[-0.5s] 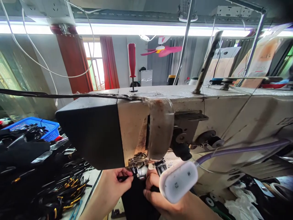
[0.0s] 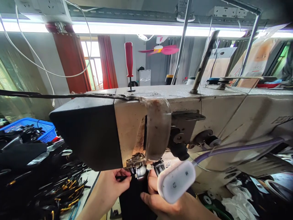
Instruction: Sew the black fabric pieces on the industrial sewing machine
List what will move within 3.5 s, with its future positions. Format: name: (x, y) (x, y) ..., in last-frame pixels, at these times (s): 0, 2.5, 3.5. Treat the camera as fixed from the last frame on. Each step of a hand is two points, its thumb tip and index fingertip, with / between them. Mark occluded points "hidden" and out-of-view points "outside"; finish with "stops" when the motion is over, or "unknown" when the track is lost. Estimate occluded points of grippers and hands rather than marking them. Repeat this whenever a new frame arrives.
black fabric piece: (134, 200) (141, 203) (138, 206)
right hand: (150, 193)/(148, 199) (156, 192)/(146, 190) (158, 198)/(151, 199)

